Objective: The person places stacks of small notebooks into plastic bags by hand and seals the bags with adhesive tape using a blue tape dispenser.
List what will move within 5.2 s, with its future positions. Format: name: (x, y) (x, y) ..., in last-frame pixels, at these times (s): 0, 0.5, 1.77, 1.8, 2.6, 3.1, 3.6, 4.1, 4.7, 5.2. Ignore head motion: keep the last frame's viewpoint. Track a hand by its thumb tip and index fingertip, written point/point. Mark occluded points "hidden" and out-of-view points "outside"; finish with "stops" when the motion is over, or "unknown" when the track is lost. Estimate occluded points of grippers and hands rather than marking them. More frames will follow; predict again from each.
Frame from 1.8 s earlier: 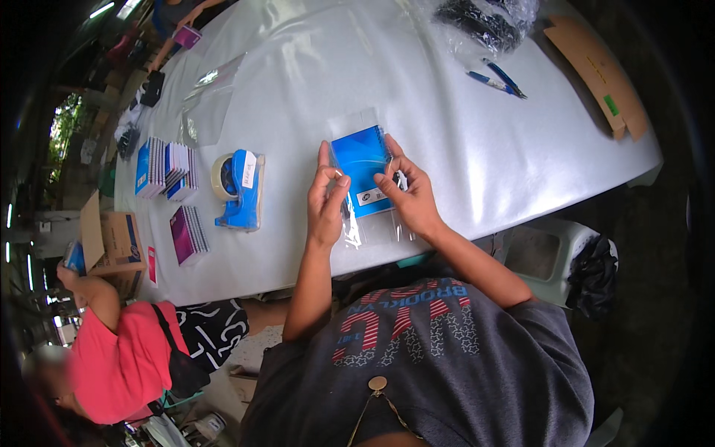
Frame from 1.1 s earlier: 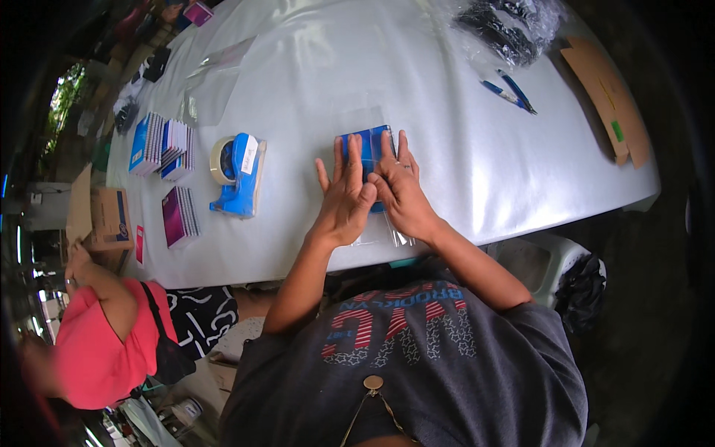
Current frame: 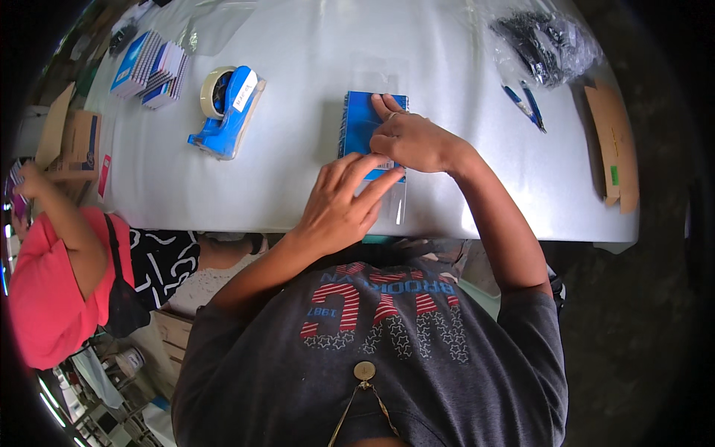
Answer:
stack of blue spiral notebooks in clear plastic bag: (370, 136) (366, 138) (369, 146) (370, 147) (360, 110) (343, 112) (354, 113) (369, 114) (336, 119) (346, 133)
left hand: (375, 201)/(388, 181) (223, 139)/(205, 127) (384, 128)/(360, 129) (384, 129)/(359, 128) (339, 117)/(319, 78) (329, 114)/(312, 88) (334, 118)/(304, 92) (379, 137)/(358, 101) (328, 119)/(280, 65) (357, 82)/(356, 71)
right hand: (377, 147)/(388, 151) (388, 152)/(370, 111) (382, 150)/(368, 79) (382, 149)/(368, 79) (365, 124)/(399, 69) (352, 107)/(366, 77) (365, 98)/(375, 68) (381, 97)/(395, 69) (347, 146)/(338, 112) (361, 137)/(347, 116)

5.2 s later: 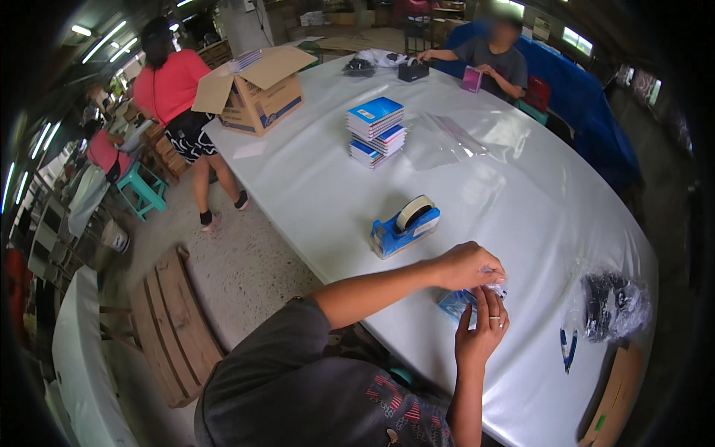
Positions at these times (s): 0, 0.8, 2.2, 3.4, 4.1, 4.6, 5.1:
stack of blue spiral notebooks in clear plastic bag: (469, 297) (477, 288) (472, 294) (468, 284) (470, 272) (473, 289) (487, 297)
left hand: (501, 274)/(503, 267) (471, 307)/(476, 305) (376, 261)/(377, 267) (465, 300)/(448, 316) (444, 281)/(463, 252) (482, 251)/(485, 260) (512, 265)/(497, 275)
right hand: (472, 306)/(479, 288) (488, 300)/(517, 278) (479, 307)/(493, 298) (464, 307)/(477, 287) (485, 308)/(529, 263) (504, 275)/(488, 265) (526, 264)/(508, 271)

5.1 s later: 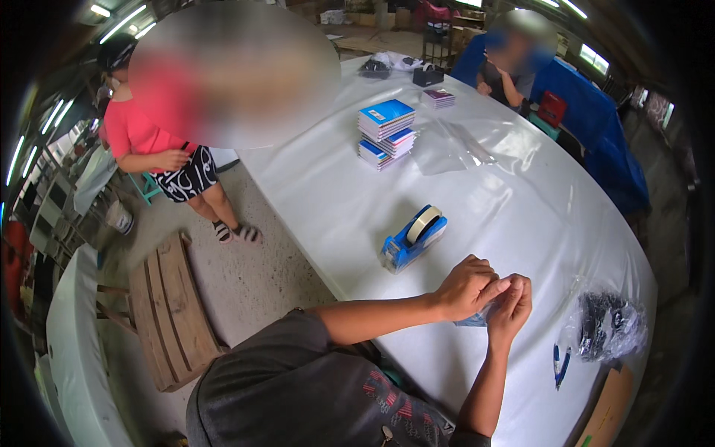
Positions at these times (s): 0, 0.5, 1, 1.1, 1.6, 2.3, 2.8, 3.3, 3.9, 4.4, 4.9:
stack of blue spiral notebooks in clear plastic bag: (478, 310) (488, 325) (450, 300) (445, 291) (445, 274) (451, 274) (444, 270) (422, 258) (425, 260) (438, 268) (449, 267)
left hand: (505, 280)/(490, 289) (522, 319)/(494, 313) (422, 319)/(444, 255) (431, 319)/(443, 257) (425, 263)/(428, 239) (448, 254)/(452, 224) (435, 274)/(439, 227) (428, 240)/(429, 231) (416, 251)/(420, 225) (438, 291)/(445, 258) (432, 296)/(431, 216)
right hand: (521, 279)/(502, 285) (527, 288)/(517, 290) (432, 316)/(482, 283) (423, 306)/(476, 278) (453, 264)/(478, 259) (469, 265)/(480, 261) (443, 275)/(482, 250) (433, 252)/(447, 249) (445, 249)/(452, 250) (458, 256)/(465, 255) (422, 287)/(449, 261)

